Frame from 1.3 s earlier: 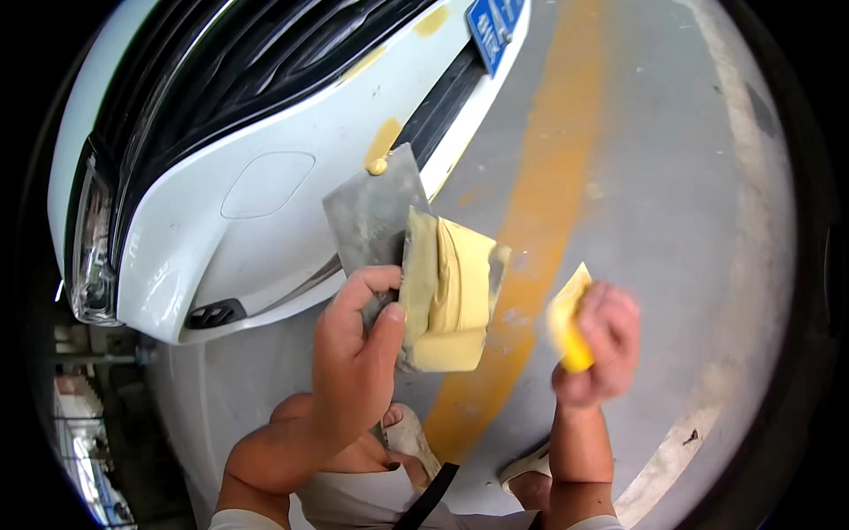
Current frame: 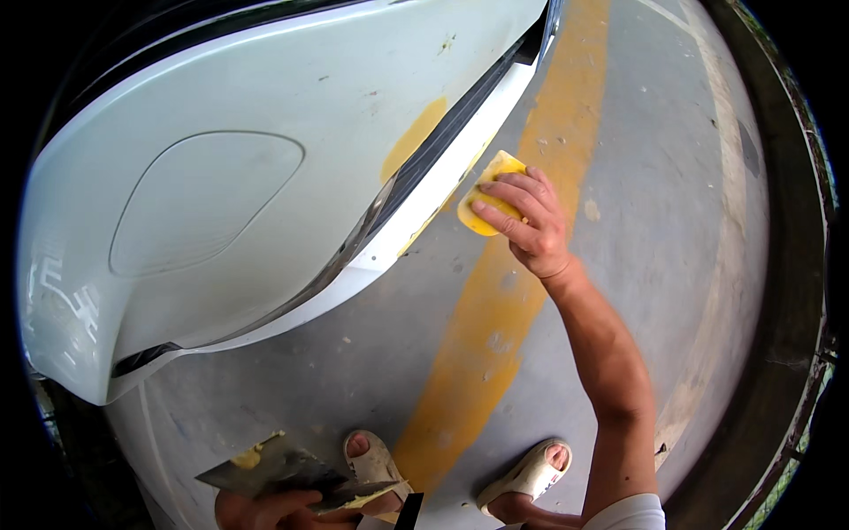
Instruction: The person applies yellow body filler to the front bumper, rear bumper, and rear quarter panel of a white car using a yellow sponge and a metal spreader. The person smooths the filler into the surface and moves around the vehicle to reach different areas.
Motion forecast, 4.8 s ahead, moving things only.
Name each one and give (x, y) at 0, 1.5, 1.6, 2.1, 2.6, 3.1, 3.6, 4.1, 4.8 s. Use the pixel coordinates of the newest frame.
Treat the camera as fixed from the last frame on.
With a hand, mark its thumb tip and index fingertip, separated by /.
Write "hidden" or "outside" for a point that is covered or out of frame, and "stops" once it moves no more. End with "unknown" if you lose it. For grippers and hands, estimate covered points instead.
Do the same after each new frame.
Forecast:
yellow plastic spreader: (491, 193) (430, 259) (422, 255) (505, 191) (517, 136) (461, 208) (383, 316) (570, 450) (538, 288)
metal putty blades with filler: (302, 480) (278, 491) (275, 494) (248, 484) (244, 482) (247, 483) (268, 489) (437, 398) (331, 421)
left hand: (363, 497)/(341, 482) (336, 492)/(307, 472) (331, 492)/(303, 474) (283, 525)/(267, 513) outside (254, 505)/(246, 499) outside/(300, 529) (409, 439)/(426, 423) (332, 489)/(332, 469)
right hand: (504, 213)/(482, 203) (432, 288)/(412, 273) (427, 289)/(407, 274) (509, 199)/(522, 184) (511, 148)/(526, 130) (459, 223)/(472, 197) (398, 323)/(401, 302) (558, 462)/(542, 479) (540, 293)/(532, 274)

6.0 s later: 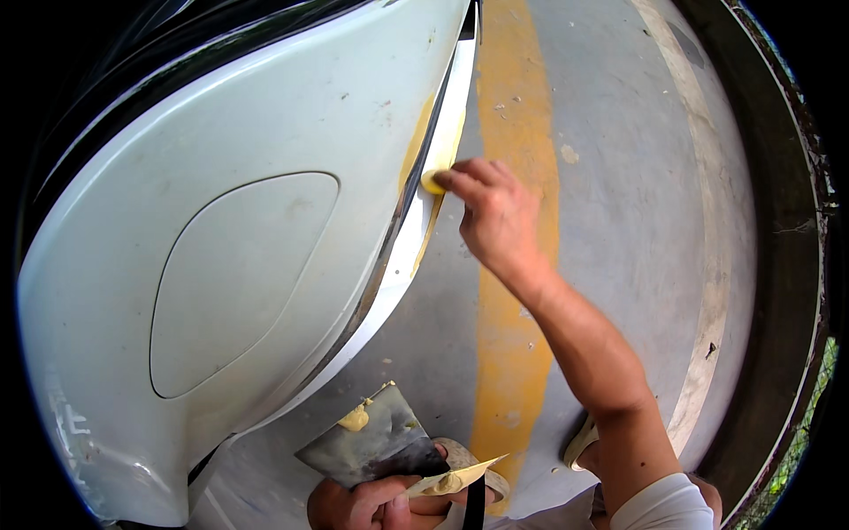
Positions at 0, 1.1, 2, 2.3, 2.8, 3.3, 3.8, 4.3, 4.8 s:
yellow plastic spreader: (436, 182) (494, 122) (423, 278) (449, 262) (488, 125) (428, 275) (499, 136) (443, 176) (485, 189)
metal putty blades with filler: (391, 453) (347, 453) (343, 469) (347, 462) (340, 465) (350, 471) (364, 461) (361, 466) (341, 461)
left hand: (464, 514)/(427, 499) (383, 482)/(387, 469) outside/(386, 525) (395, 529)/(388, 520) (384, 494)/(384, 481) outside/(396, 525) (405, 528)/(403, 521) (406, 529)/(403, 522) (390, 529)/(383, 521)
right hand: (477, 196)/(445, 180) (494, 125)/(496, 108) (417, 290)/(423, 269) (445, 270)/(445, 251) (484, 131)/(491, 110) (429, 300)/(432, 270) (511, 156)/(502, 137) (478, 196)/(453, 169) (486, 199)/(484, 180)

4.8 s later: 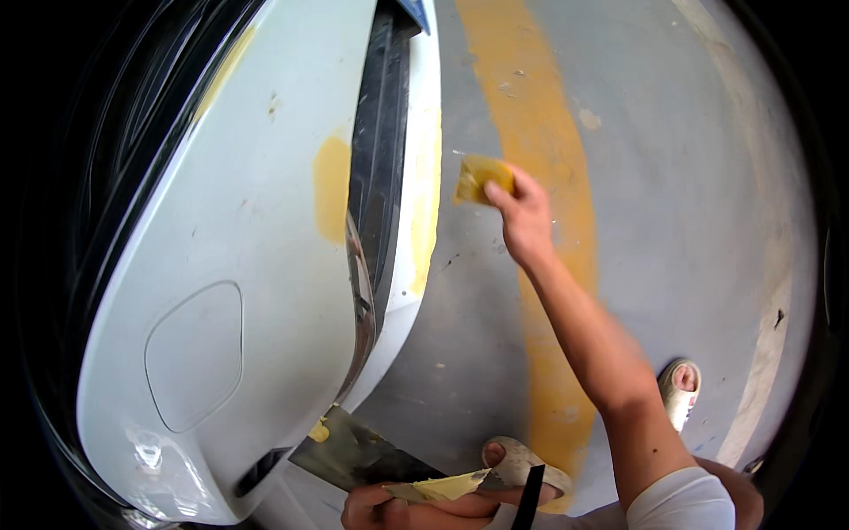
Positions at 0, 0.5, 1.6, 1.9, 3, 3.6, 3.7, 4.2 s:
yellow plastic spreader: (483, 180) (463, 129) (456, 148) (439, 297) (438, 317) (441, 123) (444, 123) (425, 252)
metal putty blades with filler: (378, 461) (365, 467) (377, 470) (382, 468) (379, 466) (340, 468) stops
left hand: (420, 522)/(414, 515) (408, 517)/(405, 508) (419, 529)/(414, 522) (424, 521)/(419, 513) (421, 516)/(416, 507) (388, 483)/(376, 474) stops
right hand: (485, 191)/(480, 171) (463, 135)/(460, 113) (457, 168)/(459, 137) (451, 311)/(443, 281) (461, 314)/(440, 294) (444, 125)/(443, 105) (445, 126)/(442, 105) (429, 261)/(425, 241)

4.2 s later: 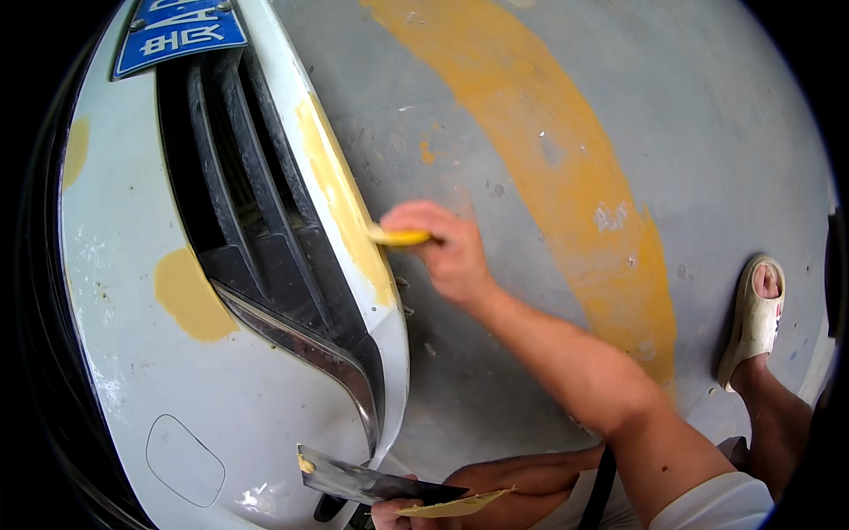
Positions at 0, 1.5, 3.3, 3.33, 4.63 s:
yellow plastic spreader: (399, 236) outside (436, 379) (437, 378) (398, 444)
metal putty blades with filler: (387, 486) outside (377, 529) (377, 528) (390, 514)
left hand: (439, 493)/(423, 479) outside outside outside outside/(391, 520)
right hand: (412, 241)/(390, 226) outside (436, 382)/(431, 375) (437, 380)/(432, 374) (411, 439)/(401, 444)

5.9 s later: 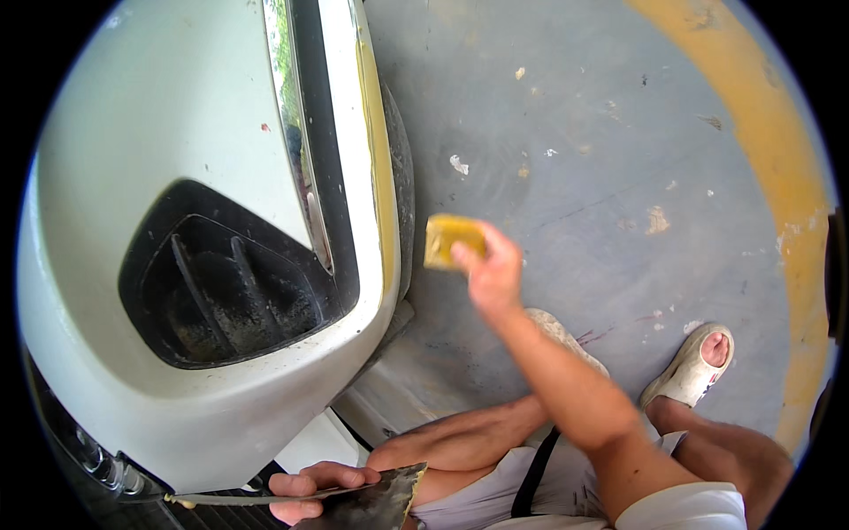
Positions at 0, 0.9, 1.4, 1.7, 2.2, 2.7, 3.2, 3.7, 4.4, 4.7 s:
yellow plastic spreader: (454, 241) outside outside (402, 49) outside (410, 103) outside (373, 94) outside outside
metal putty blades with filler: (345, 501) (360, 469) (367, 458) (378, 456) (376, 452) (377, 453) (369, 451) (391, 462) (355, 445) (350, 443)
left hand: (349, 516)/(320, 500) (404, 511)/(383, 494) (401, 462)/(393, 456) (400, 454)/(399, 451) (396, 455)/(396, 455) (396, 453)/(397, 455) (389, 443)/(390, 448) (411, 466)/(406, 458) (394, 443)/(384, 437) (389, 441)/(378, 438)
right hand: (450, 249)/(443, 230) outside outside (410, 55)/(393, 34) outside (426, 102)/(406, 83) outside (425, 87)/(373, 72) outside outside

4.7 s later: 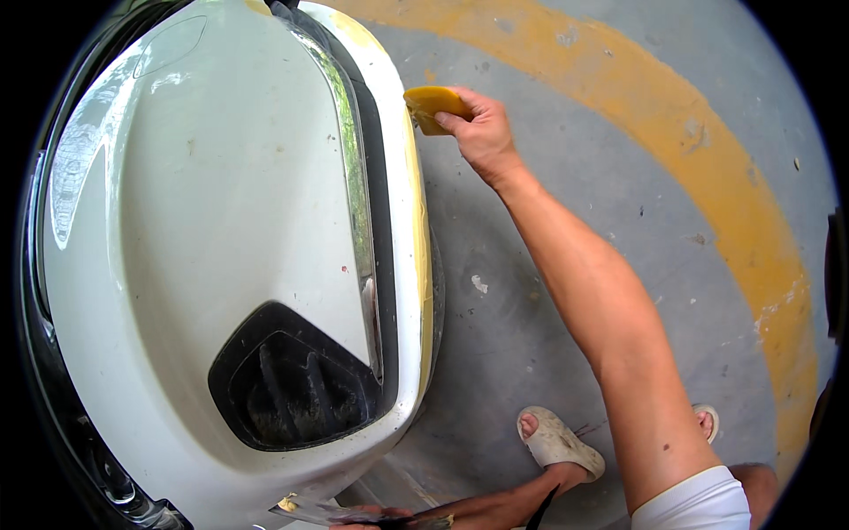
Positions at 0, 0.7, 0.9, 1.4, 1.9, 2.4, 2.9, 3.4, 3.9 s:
yellow plastic spreader: (435, 109) (448, 326) (464, 180) (444, 310) (468, 308) (438, 340) (443, 282) (440, 387) (456, 269)
metal putty blades with filler: (365, 518) (366, 521) (367, 523) outside outside outside outside outside outside
left hand: (403, 518)/(391, 515) outside outside outside outside outside outside outside outside
right hand: (438, 112)/(428, 93) (473, 314)/(449, 305) (466, 190)/(456, 171) (463, 310)/(440, 293) (465, 321)/(468, 302) (443, 348)/(436, 325) (477, 289)/(440, 276) (469, 385)/(436, 381) (465, 275)/(453, 260)

